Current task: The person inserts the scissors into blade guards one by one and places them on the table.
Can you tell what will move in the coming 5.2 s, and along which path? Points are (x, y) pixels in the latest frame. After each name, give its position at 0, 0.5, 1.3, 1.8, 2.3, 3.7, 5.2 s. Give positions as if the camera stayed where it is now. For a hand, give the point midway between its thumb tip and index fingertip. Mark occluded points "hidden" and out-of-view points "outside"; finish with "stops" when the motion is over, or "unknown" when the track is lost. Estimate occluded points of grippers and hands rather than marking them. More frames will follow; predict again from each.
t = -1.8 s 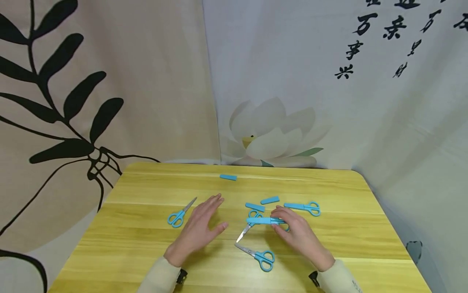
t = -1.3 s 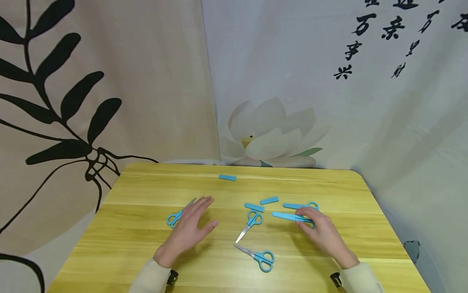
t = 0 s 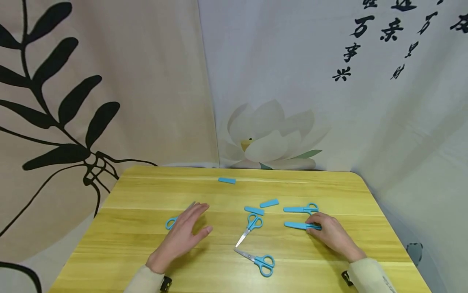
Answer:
blue-handled scissors: (249, 230) (249, 230) (249, 230) (249, 230) (249, 230) (250, 232) (288, 225)
left hand: (206, 216) (204, 217) (197, 217) (189, 221) (186, 223) (195, 223) (248, 208)
right hand: (301, 228) (301, 226) (278, 219) (251, 232) (250, 234) (246, 233) (284, 228)

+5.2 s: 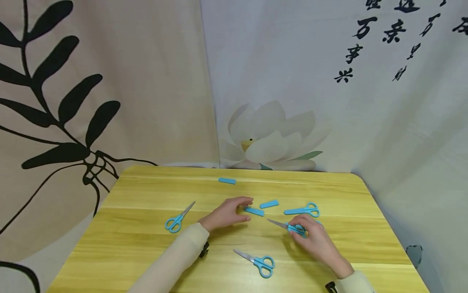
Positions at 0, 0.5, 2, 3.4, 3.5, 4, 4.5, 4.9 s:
blue-handled scissors: (288, 227) (288, 227) (286, 222) (270, 220) (269, 221) (264, 224) (262, 223) (258, 223)
blue blade guard: (254, 212) (257, 212) (250, 208) (228, 218) (228, 219) stops
left hand: (247, 209) (253, 210) (247, 209) (227, 219) (227, 220) (226, 223) stops
right hand: (284, 230) (284, 230) (282, 224) (267, 222) (266, 224) (261, 226) (259, 225) (254, 226)

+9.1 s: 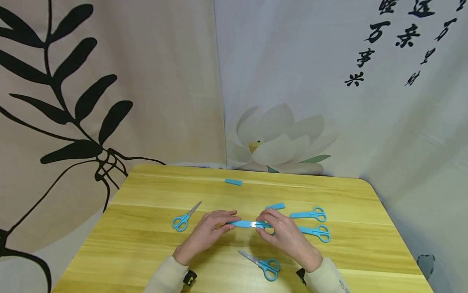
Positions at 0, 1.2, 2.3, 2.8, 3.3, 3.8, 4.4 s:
blue-handled scissors: (257, 225) (257, 225) (253, 225) (253, 226) (256, 227) (267, 226) (292, 230)
blue blade guard: (239, 224) (240, 223) (239, 224) (239, 225) (242, 225) (253, 225) (278, 227)
left hand: (234, 223) (235, 222) (237, 223) (239, 225) (240, 225) (224, 219) (213, 218)
right hand: (253, 226) (252, 227) (248, 226) (247, 228) (251, 228) (263, 227) (287, 231)

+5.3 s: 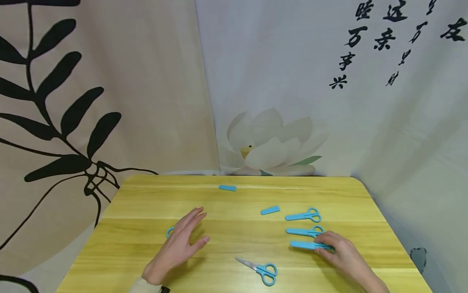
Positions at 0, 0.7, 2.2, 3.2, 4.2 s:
left hand: (203, 224) (203, 226) (216, 205) (214, 208) (226, 196)
right hand: (309, 246) (308, 251) (259, 241) (249, 265) (255, 265)

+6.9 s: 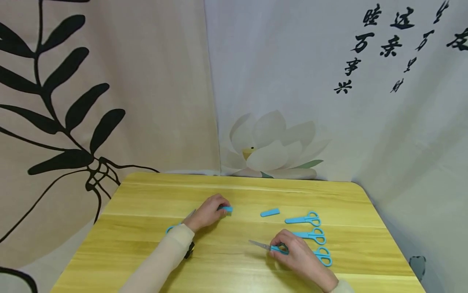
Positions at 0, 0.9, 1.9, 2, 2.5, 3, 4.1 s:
blue-handled scissors: (271, 247) (266, 242) (258, 234) stops
blue blade guard: (226, 209) (223, 218) (220, 228) (220, 229) (222, 232) (221, 233) (227, 234)
left hand: (225, 209) (223, 218) (220, 230) (220, 230) (222, 234) (224, 235) (228, 236)
right hand: (266, 251) (263, 244) (254, 236) stops

